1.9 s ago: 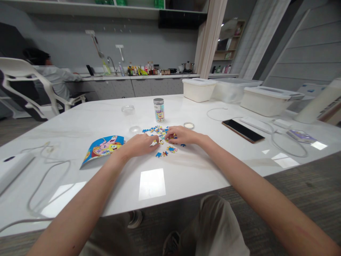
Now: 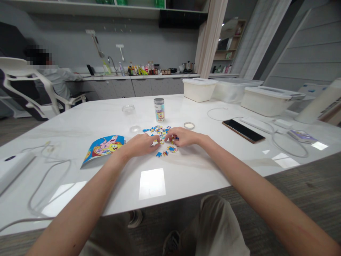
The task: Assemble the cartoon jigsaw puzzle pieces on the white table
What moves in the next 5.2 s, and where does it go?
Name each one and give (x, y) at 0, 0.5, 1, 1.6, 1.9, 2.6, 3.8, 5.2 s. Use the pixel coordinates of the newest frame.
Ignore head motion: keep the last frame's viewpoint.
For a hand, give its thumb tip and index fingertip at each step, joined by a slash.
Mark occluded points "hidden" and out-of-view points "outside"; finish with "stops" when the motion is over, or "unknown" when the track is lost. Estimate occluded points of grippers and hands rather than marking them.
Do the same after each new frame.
right hand: (177, 142)/(165, 143) (177, 142)/(169, 145) (178, 141)/(167, 142) (174, 140)/(170, 142) (173, 139)/(165, 139) (170, 139)/(165, 140) (172, 139)/(164, 141) (173, 140)/(165, 140)

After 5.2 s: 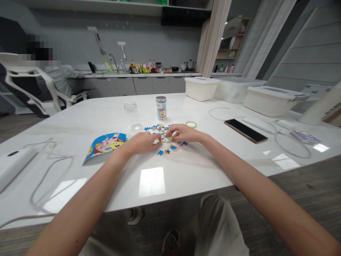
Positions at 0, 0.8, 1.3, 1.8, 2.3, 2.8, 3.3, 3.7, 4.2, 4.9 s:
left hand: (160, 143)/(159, 141) (160, 143)/(159, 141) (162, 144)/(161, 141) (163, 146)/(161, 143) (162, 141)/(160, 142) (165, 149)/(162, 150) (163, 150)/(164, 151) (161, 155)/(164, 157) (162, 151)/(162, 152) (161, 148)/(161, 147)
right hand: (175, 139)/(167, 139) (173, 139)/(166, 138) (173, 137)/(166, 138) (171, 146)/(169, 144) (171, 134)/(170, 133) (183, 147)/(181, 147) (184, 151)/(179, 149) (183, 156)/(177, 153) stops

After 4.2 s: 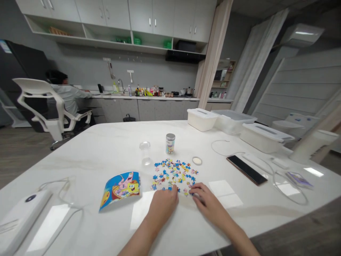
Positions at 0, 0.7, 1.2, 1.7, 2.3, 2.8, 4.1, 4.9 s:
left hand: (174, 192)/(174, 193) (174, 189)/(173, 187) (171, 187)/(169, 188) (177, 197)/(178, 195) (173, 193)/(171, 192) (173, 191)/(173, 189) (174, 194)/(174, 192) (173, 194)/(174, 191)
right hand: (195, 198)/(189, 195) (195, 199)/(188, 196) (195, 201)/(186, 194) (182, 179)/(179, 179) (180, 170)/(177, 167) (178, 173)/(174, 170) (181, 175)/(178, 174) (180, 172)/(175, 173)

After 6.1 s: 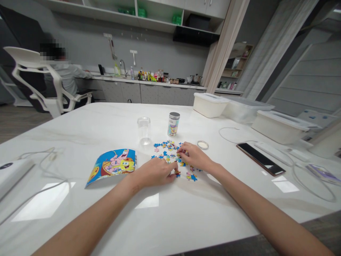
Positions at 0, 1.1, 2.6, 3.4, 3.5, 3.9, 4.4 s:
small yellow and blue puzzle piece: (178, 156) (173, 163) (180, 171) (177, 170) (177, 170) (177, 168) (176, 164)
left hand: (172, 174)/(175, 171) (172, 166)/(170, 161) (174, 174)/(173, 173) (171, 175)/(169, 172) (173, 176)/(170, 172) (173, 172)/(170, 169) (171, 168)/(169, 165)
right hand: (181, 154)/(177, 155) (176, 162)/(179, 165) (185, 170)/(186, 169) (184, 173)/(182, 169) (183, 172)/(181, 169) (183, 172)/(185, 170) (183, 170)/(181, 168)

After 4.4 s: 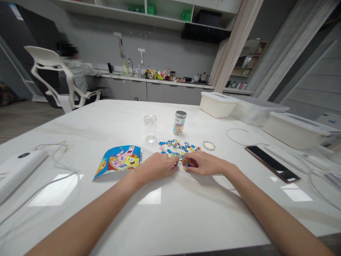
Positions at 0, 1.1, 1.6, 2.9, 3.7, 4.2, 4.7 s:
blue patterned puzzle piece: hidden (172, 171) (172, 171) (172, 171) (172, 171) (172, 171) (169, 154)
left hand: (176, 166)/(173, 163) (159, 161)/(161, 155) (168, 159)/(166, 155) (159, 152)/(154, 148) (174, 169)/(172, 164) (170, 164)/(170, 160) (170, 164)/(169, 163)
right hand: (187, 170)/(186, 168) (188, 172)/(187, 169) (187, 173)/(187, 169) (186, 171)/(186, 169) (187, 166)/(189, 167) (192, 162)/(188, 164) (196, 167)/(193, 167)

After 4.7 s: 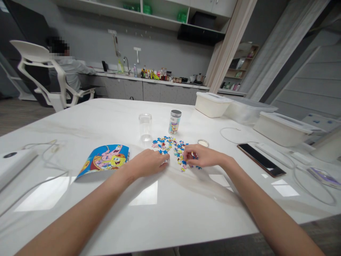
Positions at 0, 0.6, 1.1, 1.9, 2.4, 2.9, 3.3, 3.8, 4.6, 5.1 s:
left hand: (165, 162)/(164, 161) (173, 173)/(177, 172) (172, 171)/(170, 173) (167, 163)/(167, 157) (170, 166)/(173, 162) (170, 165)/(171, 160) (169, 165)/(171, 159) (170, 169)/(175, 163) stops
right hand: (191, 164)/(188, 164) (192, 162)/(192, 162) (191, 161)/(188, 162) (189, 163)/(187, 162) (187, 161)/(183, 161) (188, 161)/(182, 161) (189, 162)/(181, 159) (186, 162)/(180, 161) (185, 160)/(178, 160) (186, 160)/(178, 159)

